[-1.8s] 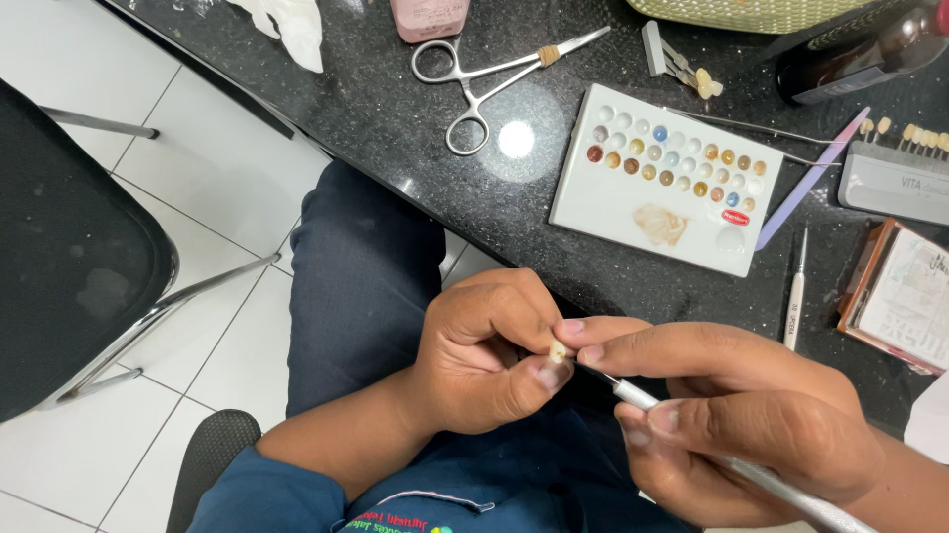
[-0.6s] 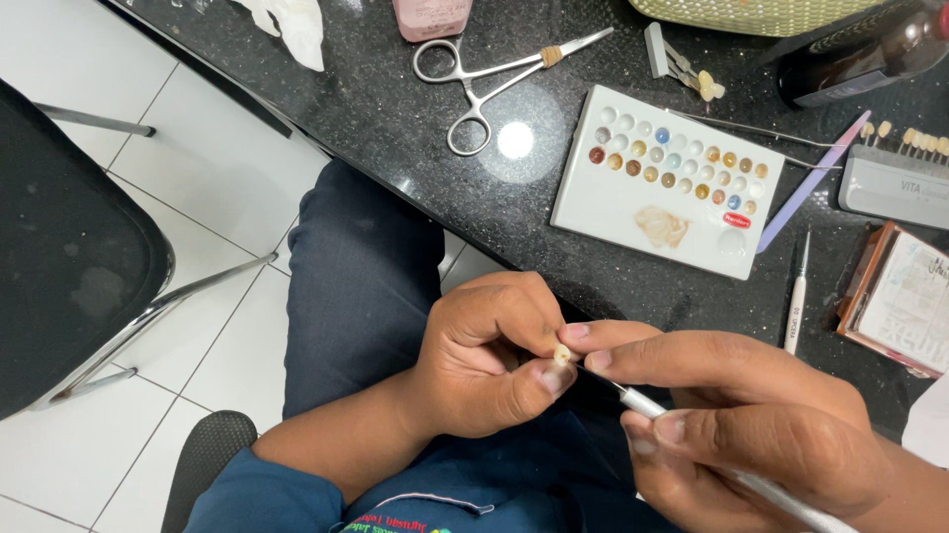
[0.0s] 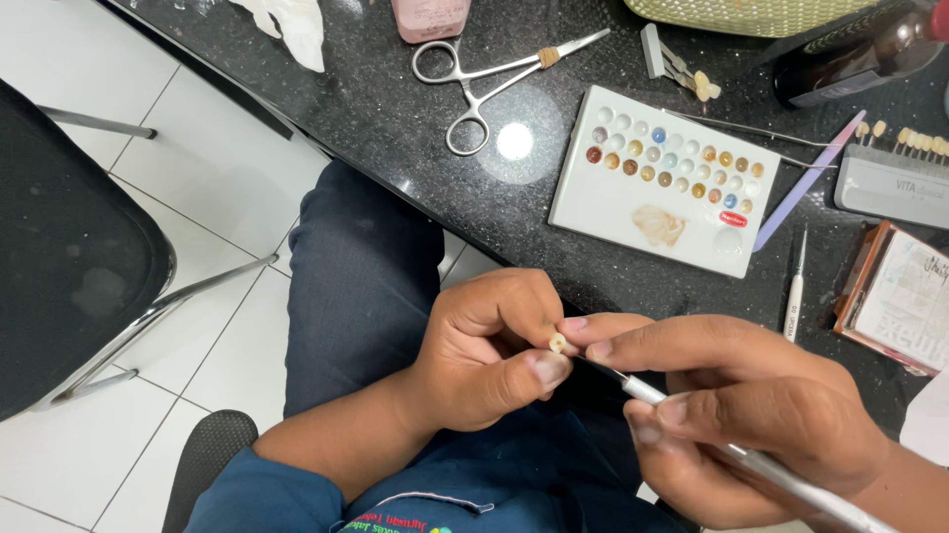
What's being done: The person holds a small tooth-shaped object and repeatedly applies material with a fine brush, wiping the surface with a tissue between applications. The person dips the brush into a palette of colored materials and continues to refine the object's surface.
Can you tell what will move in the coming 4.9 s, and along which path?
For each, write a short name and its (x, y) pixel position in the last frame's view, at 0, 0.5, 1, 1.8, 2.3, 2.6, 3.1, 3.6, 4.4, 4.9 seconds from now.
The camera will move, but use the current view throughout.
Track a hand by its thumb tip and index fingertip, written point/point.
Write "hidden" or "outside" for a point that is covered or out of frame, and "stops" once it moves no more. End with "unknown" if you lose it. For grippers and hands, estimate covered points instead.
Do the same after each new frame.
small ivory tooth crown on a holder: (559, 343) (558, 330) (614, 325) (671, 447) outside outside outside outside outside outside
silver metal craft knife: (737, 452) (886, 328) (785, 311) (800, 339) stops
white tissue sheet: (928, 417) (928, 417) (928, 417) outside hidden hidden hidden hidden hidden hidden
left hand: (555, 361)/(542, 360) (551, 349)/(546, 351) (597, 349)/(594, 353) (659, 468)/(647, 464) outside outside outside outside outside outside
right hand: (641, 414)/(671, 380) (802, 310)/(822, 258) (760, 301)/(800, 346) outside outside outside outside outside outside outside

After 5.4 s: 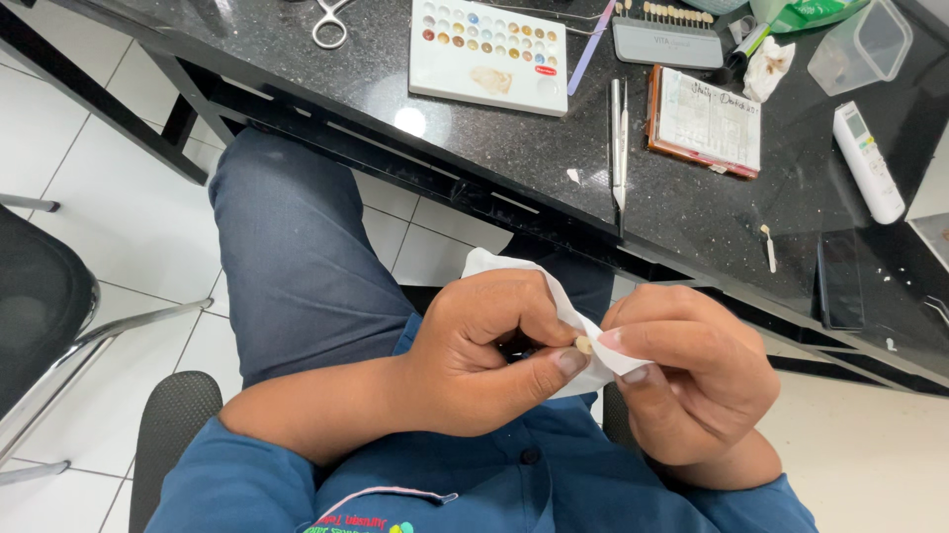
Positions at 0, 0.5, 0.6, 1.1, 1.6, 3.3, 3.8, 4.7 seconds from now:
small ivory tooth crown on a holder: (583, 343) (579, 343) (575, 346) (567, 352) (577, 352) (559, 321) (443, 158) (393, 144)
white tissue sheet: (580, 326) (579, 330) (582, 323) (591, 327) (563, 315) hidden (831, 132) (831, 132)
left hand: (574, 362)/(555, 362) (568, 361)/(544, 364) (563, 364)/(544, 360) (555, 370)/(544, 371) (569, 369)/(545, 365) (546, 338)/(539, 336) (452, 176)/(439, 177) (405, 158)/(401, 157)
right hand: (619, 354)/(617, 333) (610, 358)/(609, 337) (624, 349)/(622, 329) (652, 376)/(654, 348) (609, 375)/(605, 352) unknown

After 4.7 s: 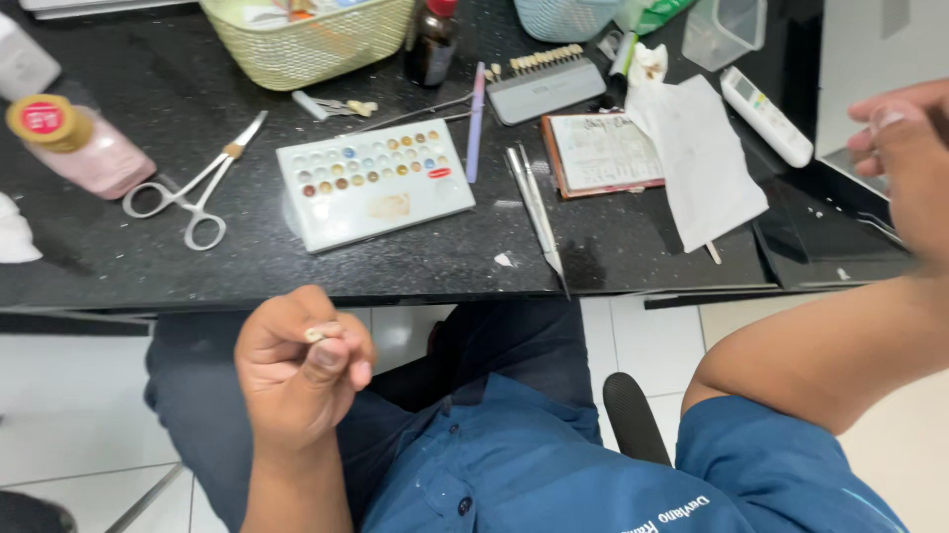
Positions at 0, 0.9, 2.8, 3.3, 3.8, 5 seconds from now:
small ivory tooth crown on a holder: (314, 336) (425, 292) (218, 441) (313, 373) (503, 469) (517, 518)
dark blue-grey handled brush: hidden hidden hidden (556, 443) outside outside
left hand: (331, 346)/(328, 342) (428, 313)/(426, 314) (208, 460)/(218, 445) (321, 389)/(311, 392) (504, 487)/(498, 480) outside/(507, 518)
right hand: (871, 113)/(847, 118) (645, 140)/(650, 135) unknown

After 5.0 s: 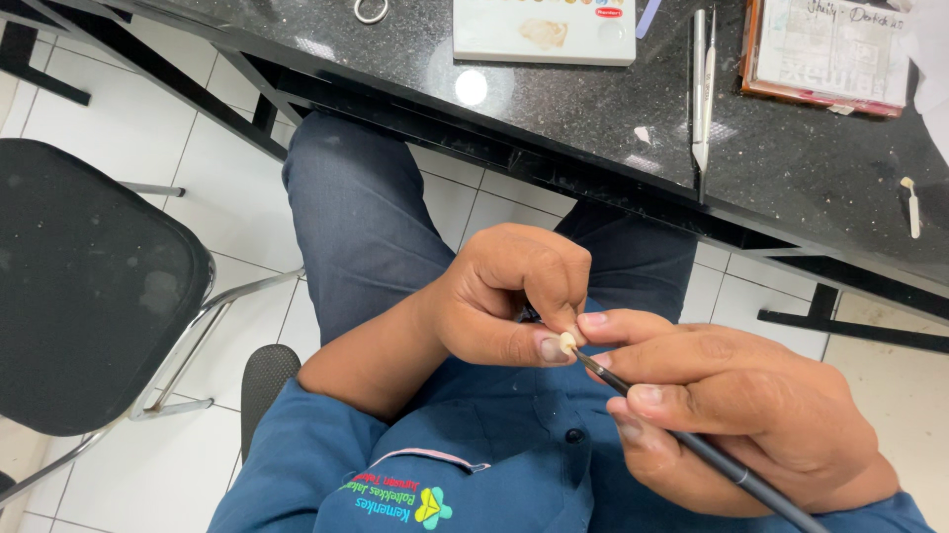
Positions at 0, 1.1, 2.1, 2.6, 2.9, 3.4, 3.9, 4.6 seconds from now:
small ivory tooth crown on a holder: (566, 342) (571, 355) (573, 358) (573, 361) (573, 361) (575, 361) (581, 361) (592, 363)
dark blue-grey handled brush: (706, 449) (730, 452) (748, 458) (749, 458) (743, 461) (748, 460) (746, 469) (747, 472)
left hand: (567, 358)/(557, 340) (568, 369)/(561, 350) (568, 372)/(558, 354) (568, 373)/(561, 354) (566, 375)/(560, 355) (568, 376)/(560, 355) (582, 371)/(568, 355) (591, 370)/(572, 354)
right hand: (617, 413)/(631, 389) (640, 413)/(654, 395) (653, 422)/(658, 397) (648, 423)/(653, 399) (649, 426)/(654, 401) (650, 424)/(657, 401) (659, 429)/(664, 405) (655, 429)/(667, 413)

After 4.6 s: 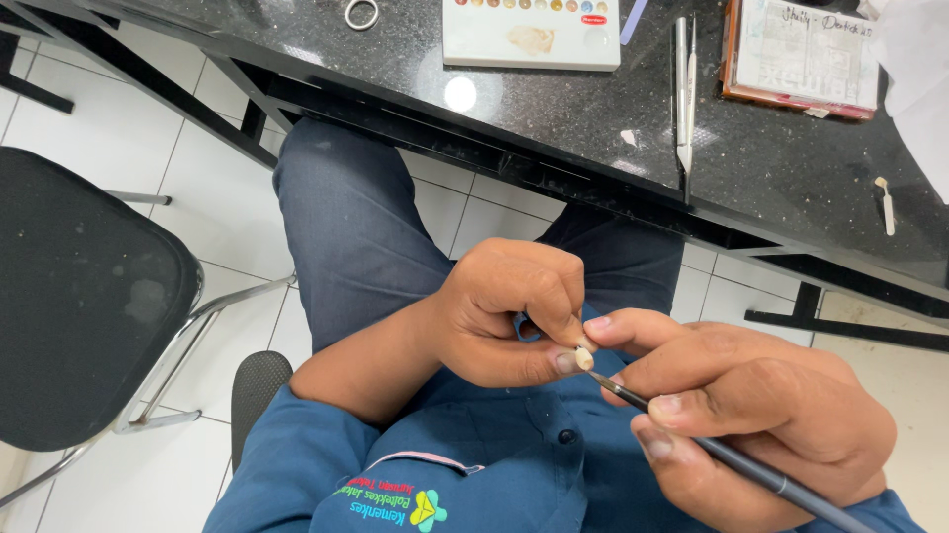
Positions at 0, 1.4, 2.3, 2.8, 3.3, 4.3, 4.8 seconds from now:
dark blue-grey handled brush: (735, 457) (737, 459) (738, 456) (737, 457) (736, 458) (735, 456) (775, 430)
right hand: (647, 420)/(658, 403) (651, 411)/(660, 399) (654, 413)/(661, 397) (655, 416)/(663, 399) (655, 420)/(662, 399) (656, 419)/(663, 403) (688, 391)/(699, 369)

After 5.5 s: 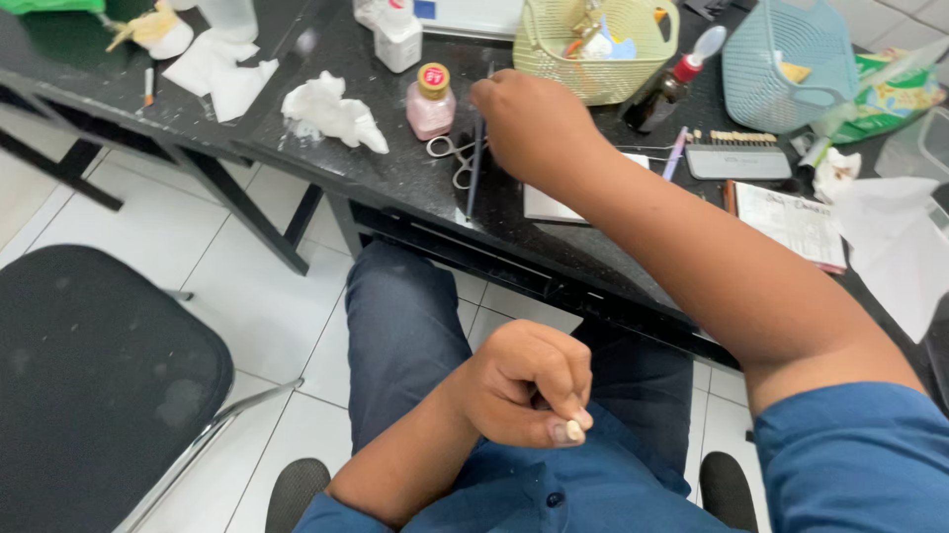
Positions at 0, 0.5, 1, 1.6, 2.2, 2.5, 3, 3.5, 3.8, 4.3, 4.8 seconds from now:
small ivory tooth crown on a holder: (574, 431) (546, 380) (568, 347) (573, 325) (543, 265) (539, 251) (524, 254) stops
fine white brush with black end: (715, 260) (715, 260) (715, 260) (708, 232) (789, 149) (682, 115) (639, 116) (643, 123) (643, 133) (639, 135) (644, 118)
left hand: (578, 434)/(569, 420) (563, 392)/(549, 378) (582, 354)/(577, 348) (580, 332)/(574, 328) (548, 275)/(540, 276) (534, 262)/(540, 266) (525, 254)/(530, 267) stops
right hand: (504, 123)/(483, 99) (787, 197)/(766, 179) (811, 242)/(808, 240) (705, 247)/(717, 254) (777, 133)/(747, 119) (676, 118)/(654, 113) (587, 140)/(599, 135) (568, 153)/(581, 148) (562, 162)/(575, 156) (559, 163)/(574, 160) (566, 152)/(577, 151)

